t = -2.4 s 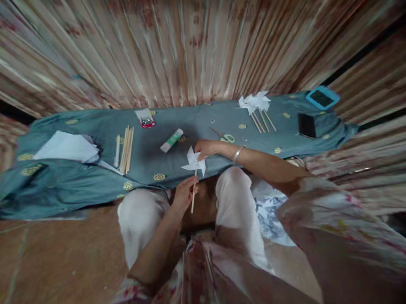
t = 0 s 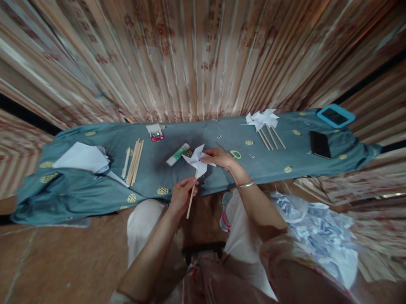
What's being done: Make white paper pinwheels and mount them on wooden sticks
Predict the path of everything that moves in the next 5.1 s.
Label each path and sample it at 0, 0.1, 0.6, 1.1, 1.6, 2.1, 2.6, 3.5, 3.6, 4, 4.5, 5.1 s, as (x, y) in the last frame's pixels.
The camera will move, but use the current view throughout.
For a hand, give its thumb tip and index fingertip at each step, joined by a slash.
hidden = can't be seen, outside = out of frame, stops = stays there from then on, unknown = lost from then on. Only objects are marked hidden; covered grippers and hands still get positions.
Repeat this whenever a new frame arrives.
white paper pinwheel on a wooden stick: (198, 163) (198, 159) (201, 140) (203, 137) (204, 137) (205, 135) (202, 133) (199, 131) (199, 132) (199, 131) (198, 131) (207, 136)
left hand: (200, 178)/(196, 179) (199, 174)/(196, 175) (203, 155)/(200, 156) (203, 154)/(200, 152) (205, 154)/(202, 153) (206, 155)/(201, 155) (203, 154)/(199, 154) (200, 151)/(197, 152) (200, 151)/(197, 152) (201, 152)/(198, 151) (200, 150)/(197, 151) (206, 155)/(202, 156)
right hand: (200, 162)/(202, 161) (199, 157)/(202, 158) (206, 140)/(206, 141) (205, 138)/(207, 139) (203, 141)/(206, 139) (204, 139)/(207, 137) (211, 131)/(213, 135) (203, 138)/(208, 142) (203, 138)/(207, 143) (199, 139)/(204, 146) (202, 135)/(206, 146) (217, 126)/(219, 136)

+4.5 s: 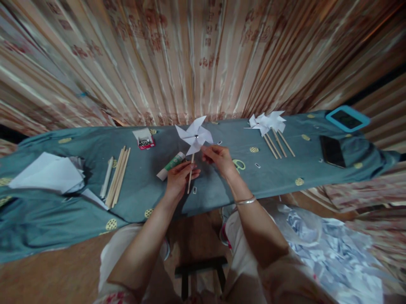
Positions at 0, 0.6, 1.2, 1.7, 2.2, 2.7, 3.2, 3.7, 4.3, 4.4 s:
white paper pinwheel on a wooden stick: (195, 139) (207, 144) (203, 143) (201, 141) stops
left hand: (197, 163)/(194, 163) (204, 168)/(200, 168) (202, 167)/(198, 165) stops
right hand: (201, 146)/(205, 157) (219, 134)/(221, 144) (215, 137)/(217, 145) (210, 140)/(213, 146) (204, 142)/(208, 147) (201, 143)/(205, 149) (200, 146)/(202, 150) (204, 142)/(204, 148) (210, 137)/(210, 145) (208, 139)/(210, 146)

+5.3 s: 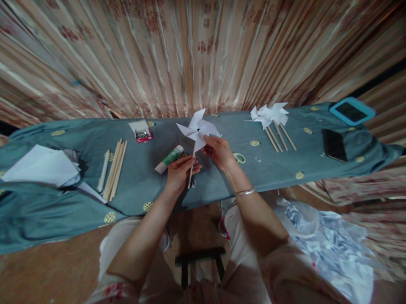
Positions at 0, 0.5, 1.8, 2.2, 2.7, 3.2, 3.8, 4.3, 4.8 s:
right hand: (202, 135)/(206, 143) (201, 134)/(204, 143) (214, 130)/(216, 135) (212, 132)/(214, 137) (207, 135)/(210, 139) (201, 137)/(206, 142) (197, 139)/(201, 145) (199, 137)/(200, 147) (222, 126)/(222, 138)

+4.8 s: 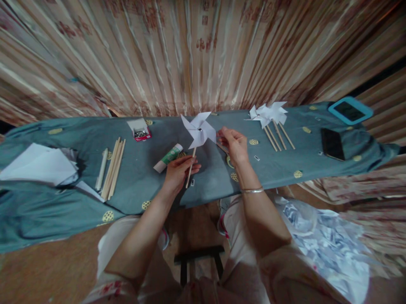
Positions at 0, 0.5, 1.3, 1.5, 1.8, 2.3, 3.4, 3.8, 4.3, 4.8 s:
white paper pinwheel on a wooden stick: (199, 132) (199, 132) (197, 131) (196, 131) (196, 131) (196, 131) (197, 131) (197, 130) (183, 122) (179, 118)
left hand: (196, 158)/(195, 157) (196, 159)/(195, 157) (196, 157)/(194, 157) (196, 157)/(194, 157) (196, 157)/(194, 156) (197, 157)/(194, 156) (199, 157)/(195, 157) (199, 157)/(195, 157) (188, 151)/(184, 151) (182, 147)/(180, 148)
right hand: (221, 125)/(221, 136) (213, 130)/(217, 141) (208, 134)/(211, 142) (205, 135)/(210, 143) (203, 135)/(208, 144) (201, 136)/(205, 145) (196, 141)/(199, 149) (196, 142)/(199, 151) (184, 167)/(189, 169) (178, 169)/(179, 171)

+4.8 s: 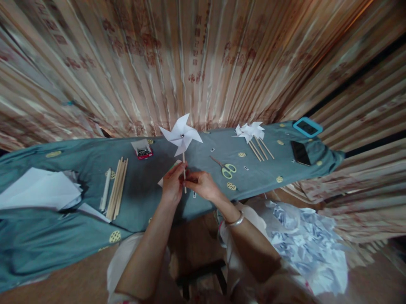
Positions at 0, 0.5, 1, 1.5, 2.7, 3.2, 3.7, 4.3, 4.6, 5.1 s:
white paper pinwheel on a wooden stick: (182, 139) (206, 127) (241, 132) hidden (241, 133) stops
left hand: (186, 163)/(184, 164) (185, 163)/(183, 163) (194, 168)/(191, 167) (195, 169)/(193, 168) (194, 169)/(193, 168) (194, 169)/(193, 168) (194, 168)/(193, 168) (198, 174)/(197, 175) (191, 177)/(190, 183) (180, 250)/(186, 251)
right hand: (182, 183)/(182, 185) (205, 170)/(208, 176) (246, 162)/(247, 165) unknown

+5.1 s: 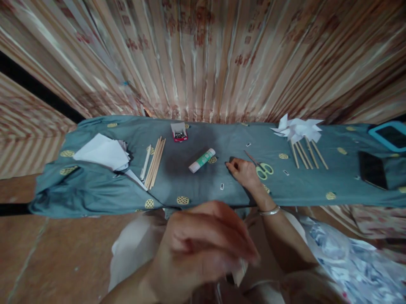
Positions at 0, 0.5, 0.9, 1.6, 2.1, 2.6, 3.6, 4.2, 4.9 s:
square white paper sheet: (99, 150) (99, 150) (99, 150) (99, 150) (102, 148) (101, 147) (102, 148) (107, 147) (229, 178)
right hand: (227, 163)/(230, 170) (228, 164)/(231, 170) (228, 164)/(231, 170) (228, 165)/(232, 171) (228, 165)/(232, 171) (228, 165)/(232, 171) (228, 165)/(232, 171) (228, 165)/(231, 170) (250, 155)/(237, 164)

